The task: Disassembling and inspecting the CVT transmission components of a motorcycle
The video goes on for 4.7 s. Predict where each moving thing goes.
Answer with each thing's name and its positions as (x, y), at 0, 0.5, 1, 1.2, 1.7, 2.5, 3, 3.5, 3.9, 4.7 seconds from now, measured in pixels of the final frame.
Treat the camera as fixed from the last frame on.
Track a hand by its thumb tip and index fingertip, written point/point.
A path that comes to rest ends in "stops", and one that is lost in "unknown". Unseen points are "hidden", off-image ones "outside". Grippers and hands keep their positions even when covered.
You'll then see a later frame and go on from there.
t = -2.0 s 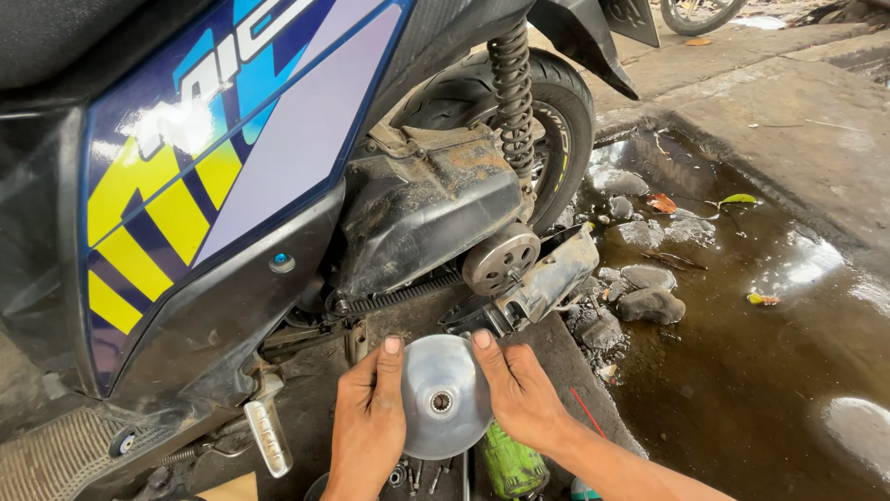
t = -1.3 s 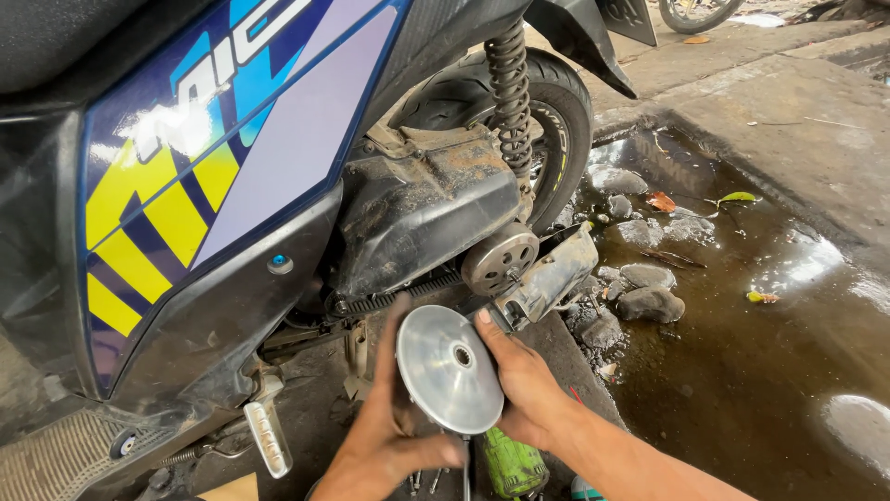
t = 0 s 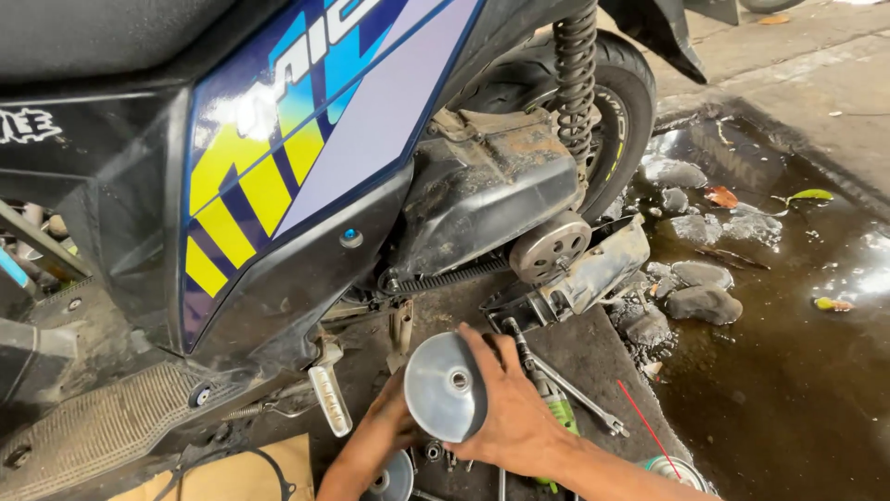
silver CVT pulley face with small hub: (445, 387) (525, 326) (537, 328) (523, 347) (523, 340) (526, 341) (526, 339) (524, 337) (525, 325) (524, 312)
silver CVT pulley face with wide hub ring: (389, 477) (389, 477) (434, 408) (440, 371) (424, 348) (440, 360) (448, 357) (454, 352) (445, 340) (449, 332)
left hand: (409, 391)/(414, 383) (397, 446)/(404, 426) (446, 404)/(405, 376) (412, 358)/(426, 345) (398, 348)/(410, 340) (340, 349)/(421, 328) (343, 350)/(421, 327) (344, 347)/(421, 321) (359, 340)/(419, 321) (357, 326)/(413, 306)
right hand: (451, 454)/(463, 327) (554, 377)/(500, 320) (551, 314)/(533, 295) (529, 332)/(523, 296) (535, 328)/(534, 297) (592, 283)/(544, 299) (593, 281)/(540, 293) (588, 279)/(531, 293) (576, 268)/(529, 290) (570, 265)/(531, 283)

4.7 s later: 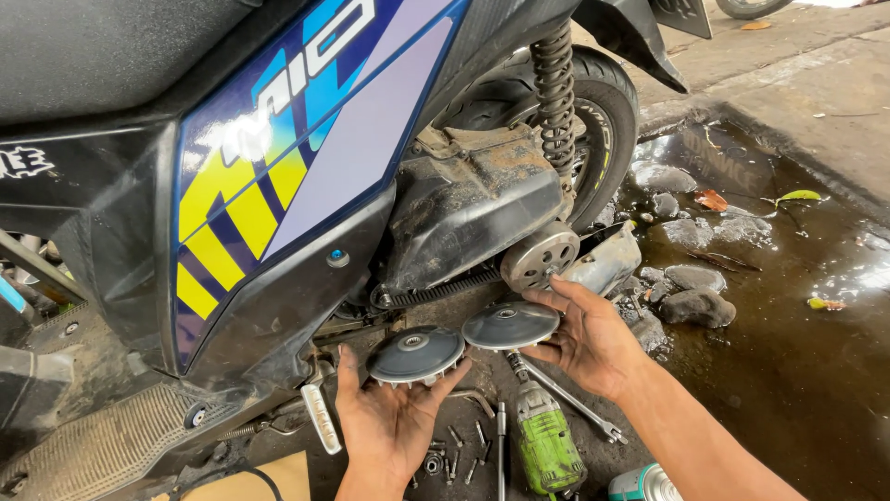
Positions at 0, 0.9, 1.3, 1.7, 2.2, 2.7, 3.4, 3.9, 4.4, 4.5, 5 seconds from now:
silver CVT pulley face with wide hub ring: (414, 354) (410, 353) (405, 353) (405, 352) (401, 351) (404, 351) (405, 353) (397, 352) (394, 354) (397, 354) (404, 358)
left hand: (344, 345)/(400, 323) (345, 343)/(401, 324) (338, 346)/(392, 326) (341, 343)/(383, 323) (342, 338)/(377, 318) (346, 336)/(379, 321) (346, 335)/(380, 322) (340, 336)/(373, 320) (327, 342)/(364, 299) (327, 347)/(365, 296) (313, 359)/(373, 294)
right hand: (552, 278)/(517, 295) (529, 310)/(515, 303) (530, 317)/(511, 306) (517, 317)/(512, 316) (535, 329)/(509, 308) (537, 328)/(510, 308) (521, 322)/(511, 312) (520, 315)/(510, 309) (520, 359)/(514, 275) (524, 358)/(518, 272) (533, 351)/(522, 272)

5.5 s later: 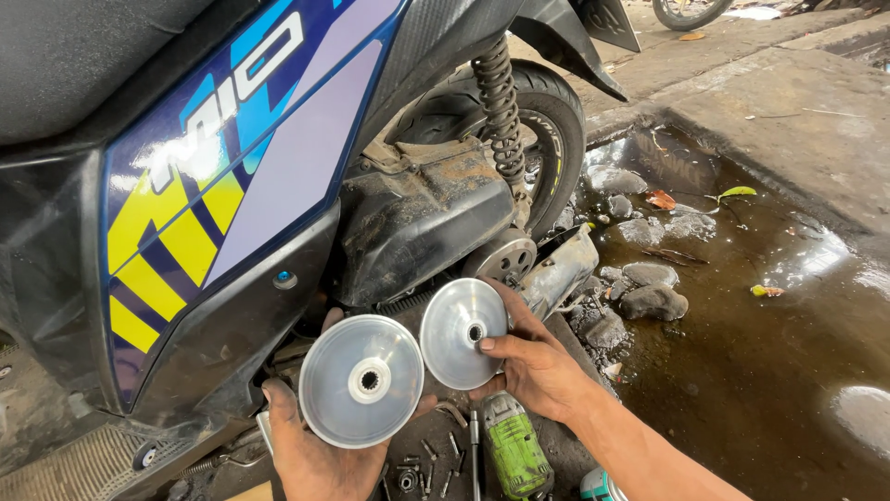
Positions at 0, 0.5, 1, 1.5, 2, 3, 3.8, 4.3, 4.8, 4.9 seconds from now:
left hand: (272, 381)/(338, 318) (270, 379)/(340, 325) (258, 375)/(334, 326) (260, 379)/(346, 338) (265, 382)/(347, 340) (260, 382)/(342, 342) (273, 383)/(342, 343) (289, 375)/(348, 344) (297, 374)/(357, 343) (296, 374)/(356, 343)
right hand: (482, 347)/(478, 281) (484, 318)/(474, 296) (503, 347)/(467, 295) (496, 342)/(472, 292) (484, 336)/(471, 292) (506, 344)/(472, 293) (515, 301)/(477, 305) (500, 313)/(483, 301) (490, 322)/(485, 310) (490, 322)/(487, 311)

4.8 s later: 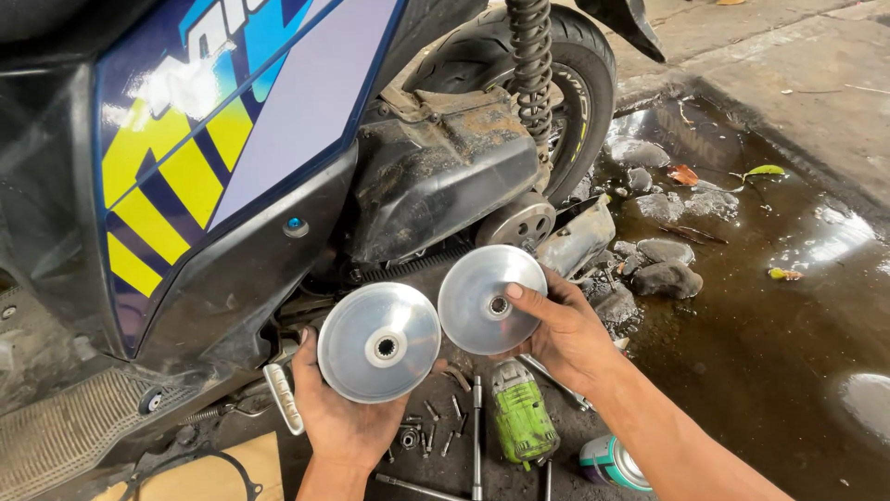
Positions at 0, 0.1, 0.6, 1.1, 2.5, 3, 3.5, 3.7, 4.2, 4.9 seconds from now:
silver CVT pulley face with small hub: (492, 301) (492, 301) (492, 301) (586, 297) (670, 309) (655, 311) stops
silver CVT pulley face with wide hub ring: (380, 342) (378, 343) (378, 342) (458, 322) hidden hidden (509, 318) (524, 306) (521, 310) (510, 314)
left hand: (308, 332)/(369, 304) (307, 332)/(369, 304) (309, 332)/(367, 305) (388, 302)/(456, 284) unknown
right hand: (511, 290)/(504, 278) (511, 290)/(507, 279) (510, 290)/(506, 279) (641, 276)/(605, 276) (704, 310)/(693, 270) (701, 309)/(678, 274) (703, 307)/(688, 278) (709, 302)/(694, 276) (721, 302)/(692, 277) (679, 337)/(677, 275)

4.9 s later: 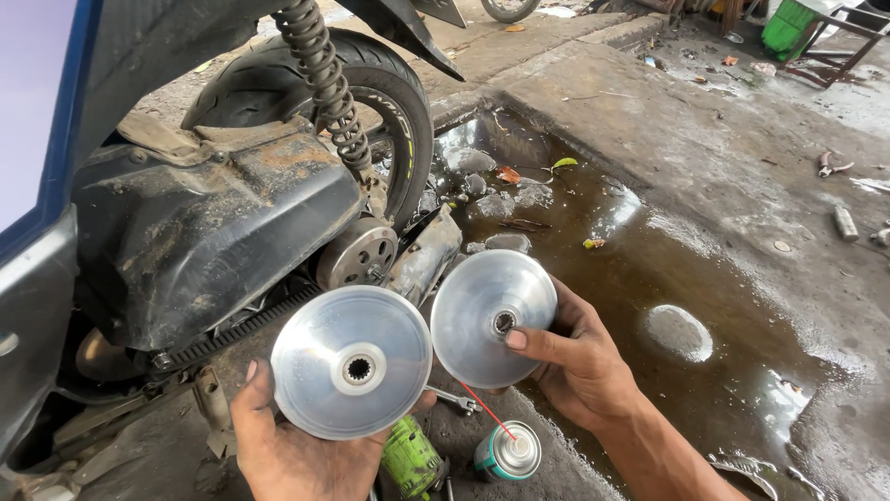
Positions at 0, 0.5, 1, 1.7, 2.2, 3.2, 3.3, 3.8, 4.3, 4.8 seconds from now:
silver CVT pulley face with small hub: (494, 319) (486, 322) (483, 324) (482, 329) (480, 328) (479, 328) (476, 325) (440, 293) (409, 297) (405, 304)
silver CVT pulley face with wide hub ring: (350, 362) (347, 367) (345, 369) (346, 377) (343, 375) (341, 371) (343, 367) (281, 342) (245, 357) (251, 358)
left hand: (259, 365)/(341, 316) (258, 369)/(345, 321) (252, 373)/(339, 325) (254, 382)/(341, 331) (254, 384)/(341, 330) (253, 375)/(337, 324) (249, 371)/(334, 322) (162, 342)/(248, 311) (112, 372)/(214, 311) (122, 376)/(224, 315)
right hand: (510, 339)/(501, 278) (508, 344)/(496, 275) (505, 345)/(499, 269) (527, 312)/(500, 280) (529, 307)/(504, 279) (519, 329)/(495, 284) (519, 328)/(490, 284) (529, 285)/(464, 252) (488, 279)/(441, 257) (473, 286)/(437, 271)

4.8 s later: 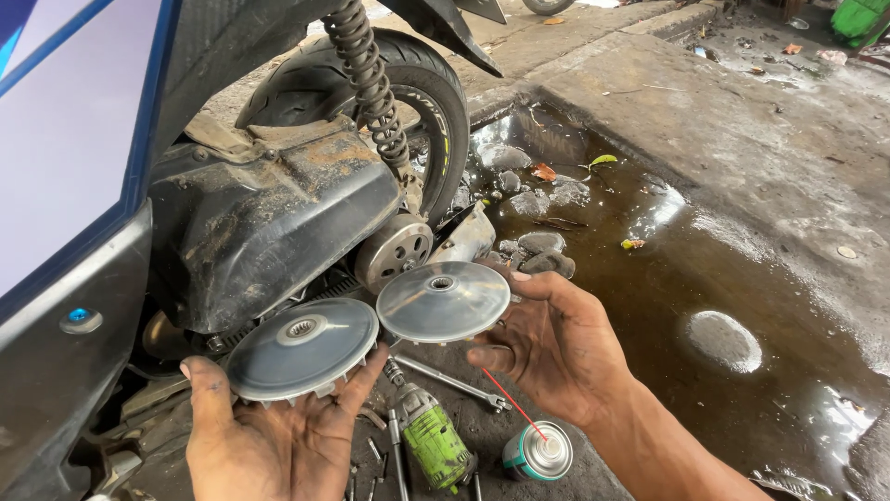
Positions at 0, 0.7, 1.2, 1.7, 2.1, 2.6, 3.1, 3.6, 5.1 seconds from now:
silver CVT pulley face with small hub: (442, 301) (439, 304) (441, 308) (471, 306) (428, 366) (391, 423) (382, 445) (383, 435) (392, 444)
silver CVT pulley face with wide hub ring: (302, 348) (302, 351) (299, 351) outside outside outside outside outside hidden
left hand: (185, 359)/(273, 305) (186, 360)/(268, 310) (214, 363)/(300, 319) (290, 499)/outside outside outside outside (239, 382)/(267, 374) (214, 342)/(230, 335)
right hand: (511, 285)/(475, 269) (513, 281)/(467, 272) (515, 296)/(487, 263) (492, 310)/(494, 278) (439, 368)/(433, 332) (403, 429)/(393, 376) (393, 449)/(382, 402) (393, 443)/(386, 392) (399, 447)/(392, 413)

